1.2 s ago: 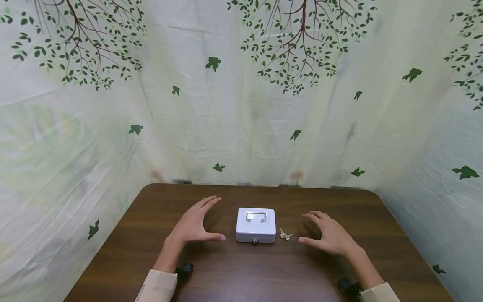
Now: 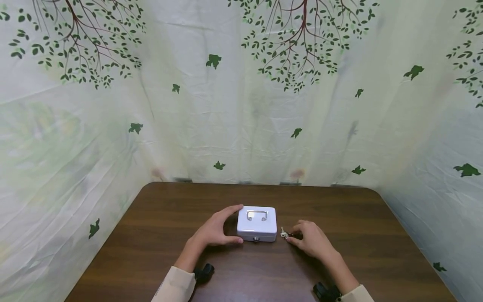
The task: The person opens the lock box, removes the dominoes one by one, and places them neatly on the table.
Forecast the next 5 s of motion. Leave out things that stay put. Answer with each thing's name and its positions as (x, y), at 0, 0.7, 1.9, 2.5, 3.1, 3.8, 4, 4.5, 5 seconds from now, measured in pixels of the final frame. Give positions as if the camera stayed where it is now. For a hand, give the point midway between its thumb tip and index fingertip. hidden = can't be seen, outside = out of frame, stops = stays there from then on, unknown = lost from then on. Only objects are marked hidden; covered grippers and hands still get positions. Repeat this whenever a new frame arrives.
small silver keys on a ring: (285, 233) (283, 234) (287, 232) (289, 225) (288, 223) (287, 219) (285, 220) (276, 224) (267, 231)
right hand: (280, 237) (279, 236) (282, 234) (284, 228) (281, 227) (281, 224) (279, 223) (270, 229) (263, 235)

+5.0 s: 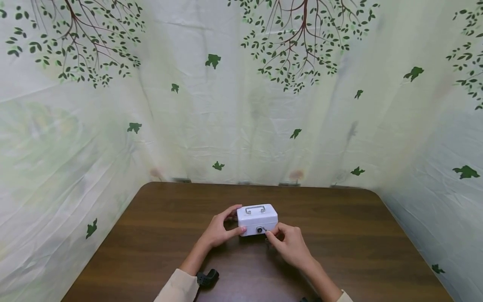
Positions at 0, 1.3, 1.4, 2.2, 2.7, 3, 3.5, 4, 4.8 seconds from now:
small silver keys on a ring: (266, 232) (264, 237) (263, 234) (259, 239) stops

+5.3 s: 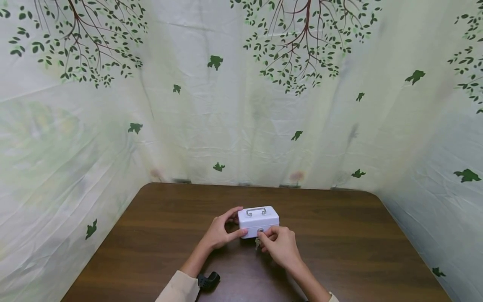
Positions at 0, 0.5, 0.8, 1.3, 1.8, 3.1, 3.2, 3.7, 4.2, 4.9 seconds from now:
small silver keys on a ring: (258, 240) (257, 240) (256, 241) (257, 240) (256, 240) (257, 241) (258, 241) (259, 240) (257, 250) (257, 250)
right hand: (253, 237) (252, 236) (251, 236) (251, 235) (250, 234) (249, 239) (250, 239) (257, 238) (265, 239) (268, 231)

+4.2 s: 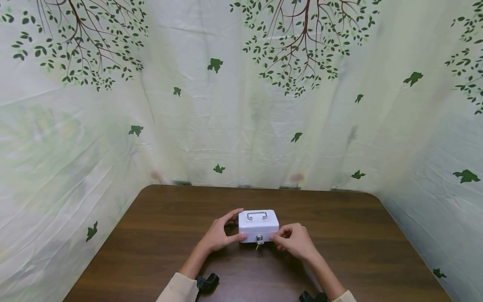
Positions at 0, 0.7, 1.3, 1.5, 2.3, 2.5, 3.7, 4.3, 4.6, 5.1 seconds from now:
right hand: (266, 240) (268, 233) (267, 232) (267, 233) (267, 232) (268, 230) (269, 228) (269, 227) (269, 226) (269, 223)

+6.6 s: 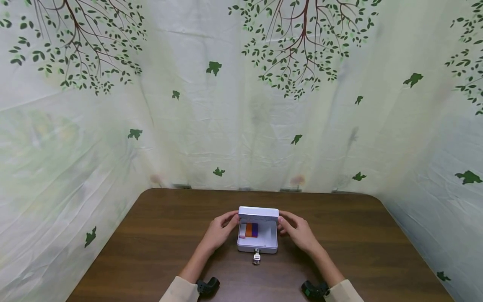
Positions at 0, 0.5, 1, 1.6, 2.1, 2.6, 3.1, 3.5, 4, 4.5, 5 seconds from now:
left hand: (233, 214) (232, 214) (233, 212) (233, 212) (233, 214) (234, 221) (235, 229) stops
right hand: (270, 216) (270, 214) (270, 212) (269, 211) (270, 213) (268, 218) (261, 224) (256, 225) (250, 230) (247, 234) (248, 237)

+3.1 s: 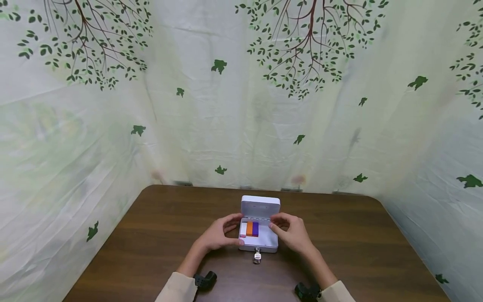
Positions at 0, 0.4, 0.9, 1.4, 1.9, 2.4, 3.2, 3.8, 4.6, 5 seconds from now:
purple domino: (256, 228) (256, 228) (256, 228) (255, 229) (256, 230) (256, 231) (258, 230) (262, 230) (269, 228) (273, 227)
right hand: (262, 222) (258, 224) (251, 228) (248, 233) (249, 235) (248, 233) (249, 231) (253, 231) (261, 229) (264, 229)

